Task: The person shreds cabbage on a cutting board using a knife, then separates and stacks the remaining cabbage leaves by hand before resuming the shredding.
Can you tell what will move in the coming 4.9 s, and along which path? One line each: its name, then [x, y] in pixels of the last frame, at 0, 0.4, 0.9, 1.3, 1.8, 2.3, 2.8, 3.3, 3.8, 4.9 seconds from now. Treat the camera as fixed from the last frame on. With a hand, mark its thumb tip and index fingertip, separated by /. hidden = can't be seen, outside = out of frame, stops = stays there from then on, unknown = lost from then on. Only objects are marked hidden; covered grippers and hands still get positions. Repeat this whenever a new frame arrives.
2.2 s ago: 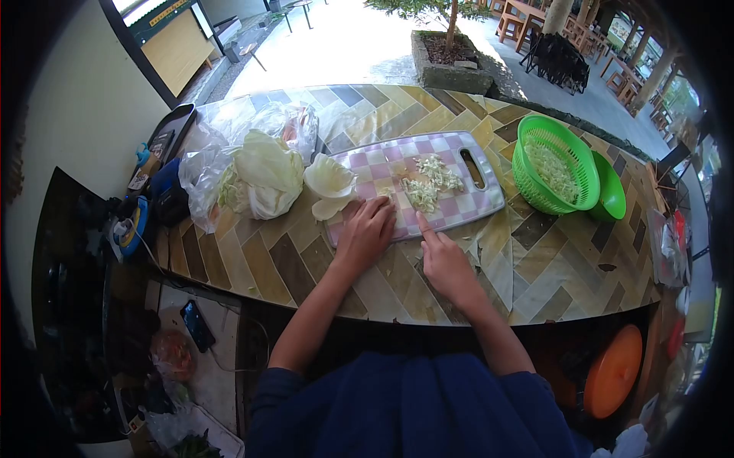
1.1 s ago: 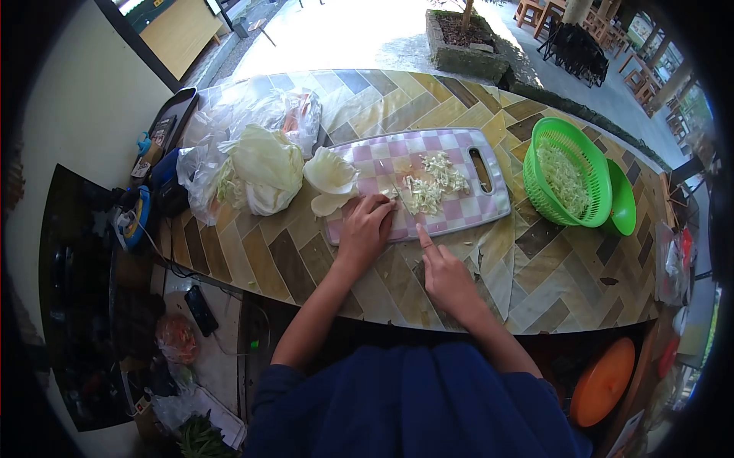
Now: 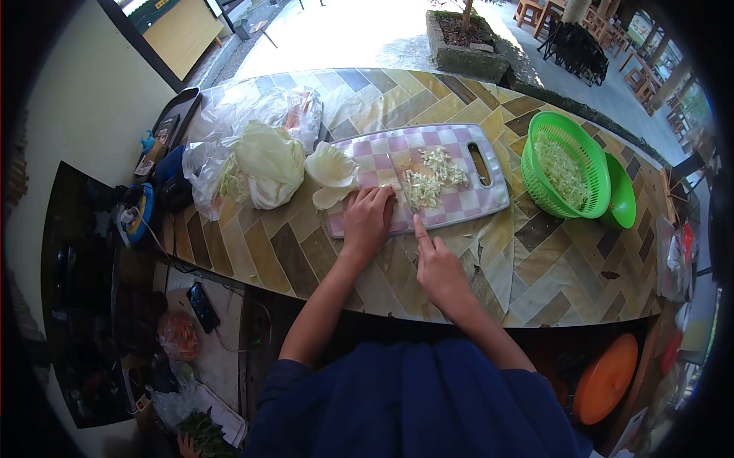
kitchen knife with wooden handle: [413, 210] [422, 205] [423, 211] [423, 195] [424, 207] [423, 215] [428, 213] [430, 216] [429, 216] [421, 224]
left hand: [393, 200]/[391, 192] [396, 203]/[394, 189] [411, 208]/[403, 188] [410, 208]/[402, 189] [395, 204]/[388, 185] [389, 200]/[386, 191] [389, 199]/[385, 194] [390, 197]/[384, 191] stops
right hand: [422, 255]/[418, 215] [429, 245]/[427, 209] [427, 254]/[427, 218] [428, 233]/[428, 197] [429, 244]/[429, 210] [435, 251]/[432, 217] [436, 247]/[436, 212] [438, 251]/[438, 214] [438, 251]/[438, 215] [431, 260]/[429, 224]

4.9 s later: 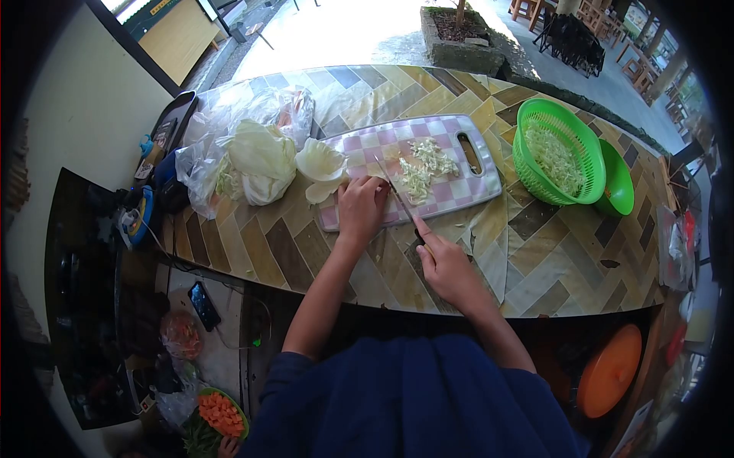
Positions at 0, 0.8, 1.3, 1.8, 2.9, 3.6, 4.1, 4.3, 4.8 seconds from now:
kitchen knife with wooden handle: [409, 214] [405, 208] [405, 211] [401, 206] [396, 205] [399, 212] [396, 209] [399, 214] [438, 198]
left hand: [385, 188]/[383, 187] [384, 189]/[383, 184] [385, 189]/[378, 186] [385, 190]/[380, 186] [384, 192]/[376, 187] [384, 192]/[376, 187] [383, 194]/[376, 188] [383, 194]/[377, 189] [398, 173]/[398, 163]
right hand: [421, 250]/[418, 214] [416, 244]/[409, 209] [414, 252]/[411, 214] [410, 243]/[406, 208] [404, 244]/[402, 208] [411, 252]/[409, 215] [407, 248]/[405, 212] [410, 251]/[406, 216] [447, 230]/[446, 195]

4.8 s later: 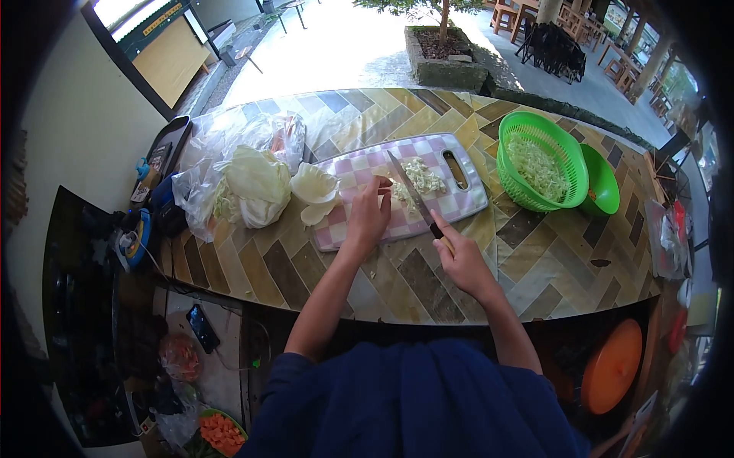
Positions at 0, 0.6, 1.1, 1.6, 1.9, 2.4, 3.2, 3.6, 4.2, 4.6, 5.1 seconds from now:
kitchen knife with wooden handle: [427, 214] [428, 220] [441, 221] [446, 215] [437, 225] [441, 189] [443, 196] stops
cupped pale cabbage leaf: [314, 183] [314, 183] [314, 183] [314, 183] [314, 183] [314, 183] [314, 183] [309, 182] [348, 198] [354, 205] [326, 178]
folded pale cabbage leaves: [317, 212] [317, 212] [317, 212] [317, 212] [317, 212] [317, 212] [317, 212] [316, 202] [359, 205] [378, 186] [399, 177]
left hand: [388, 193]/[387, 183] [376, 206]/[373, 183] [387, 205]/[381, 178] [404, 210]/[387, 181] [395, 209]/[381, 179] [402, 206]/[392, 174] [363, 215]/[356, 189] [306, 216]/[305, 198] [332, 210]/[327, 197] [353, 224]/[340, 203] [327, 197]/[323, 193]
right hand: [436, 244]/[434, 211] [446, 245]/[436, 217] [463, 248]/[451, 220] [459, 240]/[453, 213] [452, 251]/[443, 222] [455, 225]/[450, 197] [377, 226]/[377, 217] [324, 220]/[319, 214] [357, 189]/[360, 187] [381, 173]/[384, 171] [419, 163]/[420, 161]

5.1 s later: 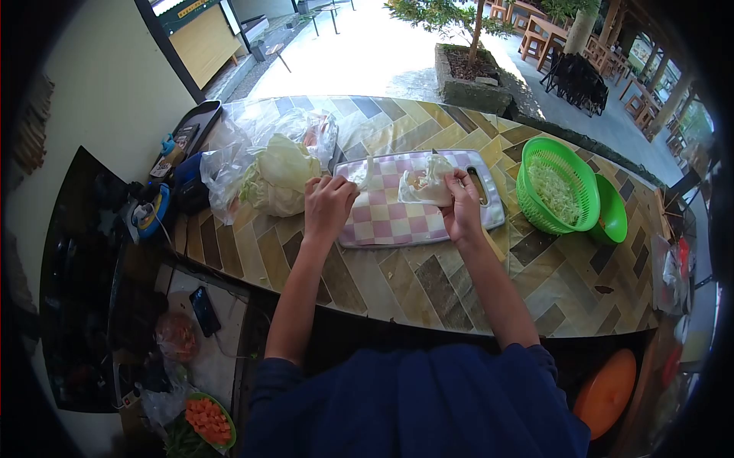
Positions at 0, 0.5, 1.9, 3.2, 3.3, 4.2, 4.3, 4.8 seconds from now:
kitchen knife with wooden handle: [479, 218] [479, 218] [479, 218] [437, 220] [437, 221] [433, 219] stops
folded pale cabbage leaves: [425, 185] [420, 186] [426, 204] [405, 202] [406, 203] [389, 206] stops
left hand: [357, 195]/[353, 190] [408, 198]/[408, 198] [413, 211]/[410, 198] [391, 211]/[400, 209] [395, 211]/[397, 214] [417, 225]/[412, 204] stops
right hand: [448, 173]/[448, 172] [441, 191]/[437, 180] [434, 226]/[438, 210] [446, 248]/[443, 223] [446, 249]/[442, 223] [442, 252]/[440, 223] [442, 253]/[439, 223] [445, 259]/[435, 223]

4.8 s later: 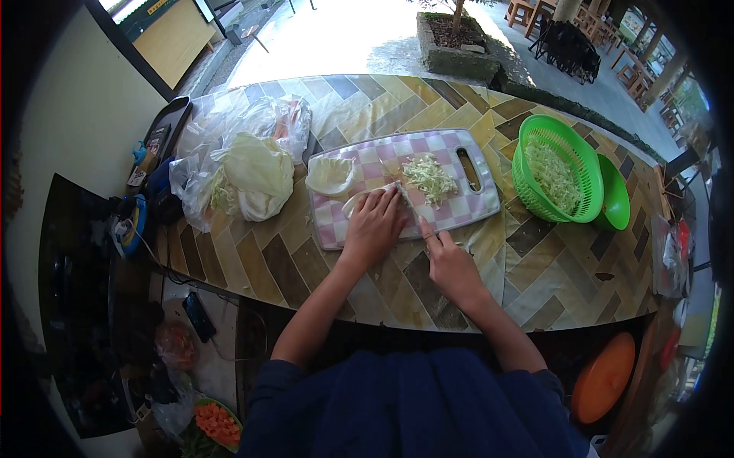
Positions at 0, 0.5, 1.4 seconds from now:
kitchen knife with wooden handle: [417, 214] [422, 211] [407, 203]
right hand: [436, 256]/[422, 218] [430, 251]/[426, 214] [418, 250]/[413, 211]

